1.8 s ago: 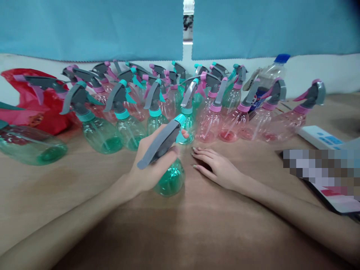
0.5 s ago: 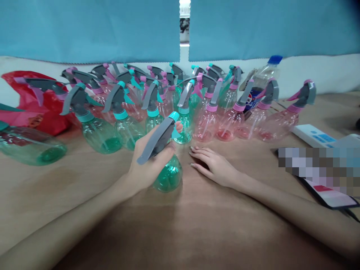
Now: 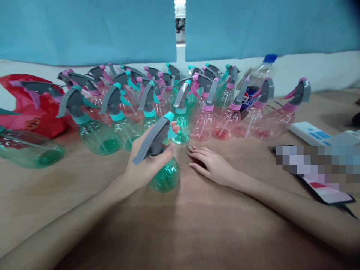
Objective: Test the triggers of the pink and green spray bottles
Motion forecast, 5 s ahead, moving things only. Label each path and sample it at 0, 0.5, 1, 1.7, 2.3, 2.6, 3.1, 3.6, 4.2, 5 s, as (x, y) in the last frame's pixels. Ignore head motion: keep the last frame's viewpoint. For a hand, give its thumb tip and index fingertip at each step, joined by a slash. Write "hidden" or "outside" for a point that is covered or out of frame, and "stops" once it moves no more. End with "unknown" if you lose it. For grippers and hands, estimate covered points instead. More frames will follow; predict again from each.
green spray bottle with grey head: (161, 160) (161, 160) (162, 159) (162, 159) (162, 158) (164, 156) (166, 156) stops
left hand: (175, 145)/(175, 129) (179, 152)/(184, 135) (177, 152)/(182, 139) (177, 151)/(180, 132) (174, 146)/(177, 133) (176, 146)/(182, 137) (176, 147)/(177, 141) (178, 146)/(180, 136) (180, 144)/(180, 124) (177, 145)/(180, 126)

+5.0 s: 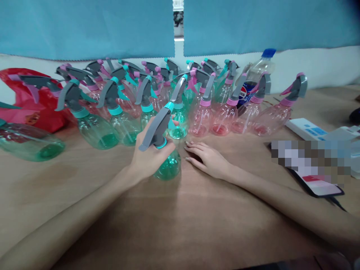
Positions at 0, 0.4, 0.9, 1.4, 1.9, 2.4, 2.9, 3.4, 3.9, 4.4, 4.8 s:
left hand: (173, 139)/(176, 121) (174, 141)/(176, 129) (174, 143)/(175, 134) (174, 143)/(171, 136) (173, 143)/(170, 137) (172, 144)/(172, 133) (173, 143)/(171, 131) (174, 145)/(176, 124) (172, 146)/(176, 132) (173, 146)/(177, 124) (173, 144)/(171, 127)

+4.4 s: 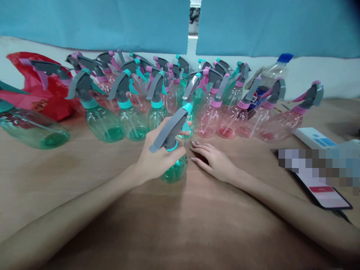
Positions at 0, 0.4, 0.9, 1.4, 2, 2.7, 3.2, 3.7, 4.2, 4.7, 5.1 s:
green spray bottle with grey head: (172, 151) (172, 151) (172, 156) (99, 181) (53, 147) (72, 127) (70, 123) (61, 115) stops
green spray bottle with grey head: (97, 112) (97, 112) (97, 112) (97, 112) (97, 112) (97, 112) (97, 123) (92, 130) (68, 183) (144, 170) (160, 159)
left hand: (182, 144)/(188, 122) (182, 142)/(182, 124) (185, 153)/(183, 126) (110, 181)/(108, 153) (52, 136)/(44, 131) (73, 116)/(63, 111) (74, 113)/(50, 97) (50, 149)/(18, 127) (81, 163)/(72, 130) (155, 155)/(165, 135) (169, 152)/(180, 135)
right hand: (193, 160)/(189, 150) (193, 159)/(189, 150) (192, 159)/(190, 153) (152, 157)/(149, 151) (87, 131)/(106, 111) (82, 125)/(104, 116) (79, 129)/(103, 118) (79, 137)/(95, 122) (62, 202)/(82, 170) (137, 192)/(153, 161) (186, 170)/(185, 150)

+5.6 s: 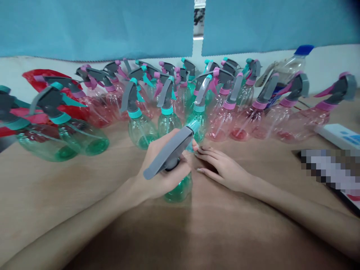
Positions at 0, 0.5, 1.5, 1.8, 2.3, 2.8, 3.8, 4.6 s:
left hand: (186, 158)/(198, 148) (188, 160)/(192, 155) (191, 153)/(198, 136) (191, 152)/(197, 136) (191, 153)/(198, 138) (191, 155)/(199, 138) (187, 162)/(191, 158) (186, 165)/(201, 141)

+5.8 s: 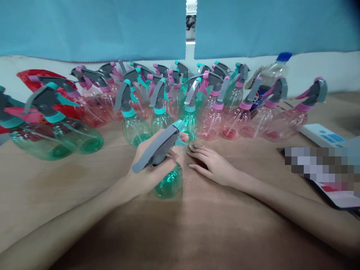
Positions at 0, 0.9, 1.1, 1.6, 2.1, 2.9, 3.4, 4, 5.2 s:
left hand: (175, 157)/(187, 141) (175, 159)/(193, 139) (176, 159)/(192, 143) (175, 155)/(187, 146) (172, 156)/(179, 152) (178, 154)/(185, 134) (175, 155)/(174, 153) (177, 154)/(182, 136) (177, 154)/(184, 131)

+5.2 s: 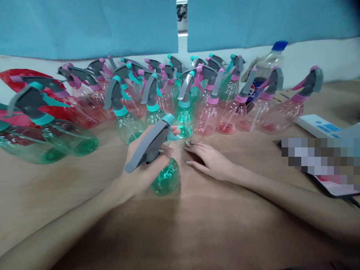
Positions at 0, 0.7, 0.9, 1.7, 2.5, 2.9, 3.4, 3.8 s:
left hand: (171, 152)/(177, 128) (167, 154)/(177, 134) (167, 154)/(179, 135) (172, 155)/(182, 131) (171, 156)/(184, 134) (171, 157)/(183, 134) (172, 156)/(184, 134) (172, 152)/(181, 143)

